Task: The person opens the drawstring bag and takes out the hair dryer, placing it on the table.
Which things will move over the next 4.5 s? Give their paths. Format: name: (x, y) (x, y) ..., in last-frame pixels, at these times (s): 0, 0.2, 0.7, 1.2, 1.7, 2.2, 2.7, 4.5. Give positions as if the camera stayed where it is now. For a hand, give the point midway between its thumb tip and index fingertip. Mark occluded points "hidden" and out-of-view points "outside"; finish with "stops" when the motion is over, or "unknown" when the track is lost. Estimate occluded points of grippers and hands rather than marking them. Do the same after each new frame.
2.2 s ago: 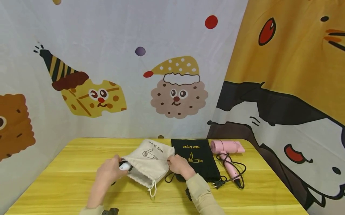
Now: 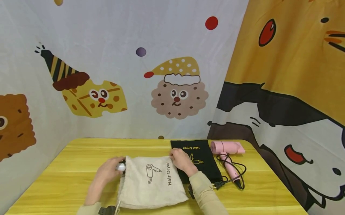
beige drawstring bag: (151, 182) (150, 180) (150, 178) (152, 178) (151, 177) (149, 168) (144, 163) (143, 165)
white hair dryer with black cord: (121, 167) (119, 167) (114, 168) (119, 170) (117, 170) (115, 167) (116, 166) (112, 168)
left hand: (123, 167) (121, 168) (115, 169) (118, 173) (114, 174) (111, 174) (112, 175) (103, 179)
right hand: (170, 158) (171, 157) (173, 156) (173, 156) (173, 155) (167, 156) (164, 164) (162, 167)

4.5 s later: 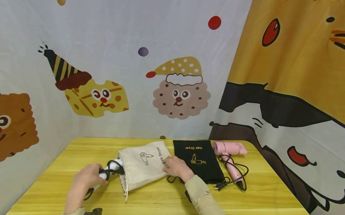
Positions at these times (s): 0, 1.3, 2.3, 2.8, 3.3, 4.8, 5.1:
white hair dryer with black cord: (113, 167) (121, 167) (121, 166) (119, 168) hidden (116, 172) (119, 173)
left hand: (105, 178) (116, 180) (114, 177) (111, 177) unknown
right hand: (163, 168) (147, 168) (147, 169) (148, 169) (154, 168) (161, 167) (158, 164)

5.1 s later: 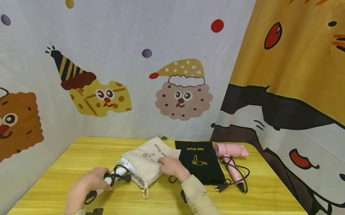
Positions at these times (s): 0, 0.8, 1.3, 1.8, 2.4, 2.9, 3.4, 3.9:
white hair dryer with black cord: (121, 172) (121, 171) (122, 174) (123, 174) (124, 179) (124, 181) (120, 157) (112, 151)
left hand: (111, 184) (107, 184) (104, 185) (102, 184) (100, 187) (97, 188) (101, 173) (102, 171)
right hand: (159, 164) (160, 168) (160, 167) (162, 169) (163, 165) (160, 165) (159, 170) (158, 182)

